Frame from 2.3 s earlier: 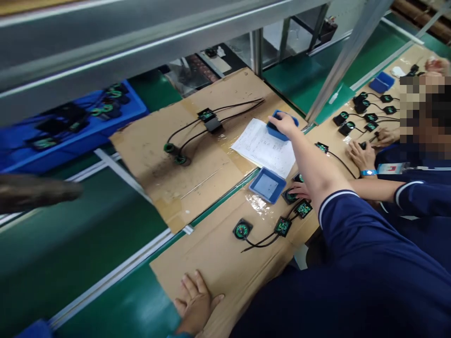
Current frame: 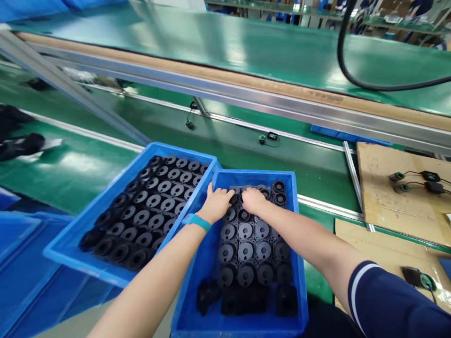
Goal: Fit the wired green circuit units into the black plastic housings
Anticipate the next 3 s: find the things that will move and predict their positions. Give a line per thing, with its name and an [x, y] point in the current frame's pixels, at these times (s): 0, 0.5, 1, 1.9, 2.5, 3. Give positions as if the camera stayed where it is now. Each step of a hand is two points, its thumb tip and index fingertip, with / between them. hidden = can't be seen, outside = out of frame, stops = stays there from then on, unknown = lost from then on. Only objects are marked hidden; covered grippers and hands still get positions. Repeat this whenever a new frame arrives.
black plastic discs: hidden hidden hidden hidden [223, 220] [214, 255]
left hand: [228, 204]/[233, 197] [229, 205]/[230, 201] [229, 203]/[217, 213] [229, 225]/[229, 219] [232, 226]/[222, 226] [223, 242]/[219, 230]
right hand: [242, 205]/[244, 199] [283, 216]/[279, 217] [280, 239]/[279, 236] [280, 235]/[278, 233] [270, 238]/[267, 229] [271, 229]/[266, 230]

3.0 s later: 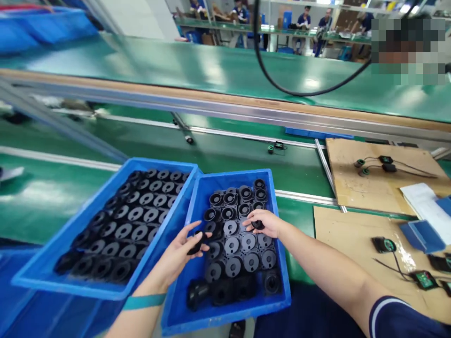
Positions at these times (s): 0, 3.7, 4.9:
black plastic discs: [195, 246] [395, 248] [448, 252]
black plastic discs: [258, 224] [412, 274] outside
left hand: [201, 232]/[199, 226] [410, 243]/[386, 240] outside/[434, 232]
right hand: [249, 218]/[245, 220] [416, 262]/[401, 262] outside

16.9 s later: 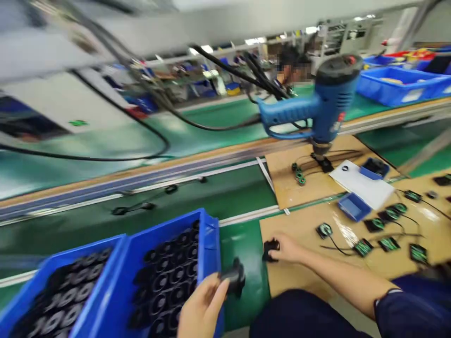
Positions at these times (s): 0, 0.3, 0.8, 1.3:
black plastic housing: [233, 279] [281, 242] [276, 239] [264, 249]
black plastic housing: [271, 251] [300, 242] [293, 241] [291, 244]
left hand: [225, 280]/[222, 286] [281, 247]/[277, 245] [275, 245]/[277, 238] [235, 258]/[239, 267]
right hand: [270, 251]/[269, 243] [303, 250]/[298, 239] [298, 247]/[293, 239] [291, 233]/[298, 236]

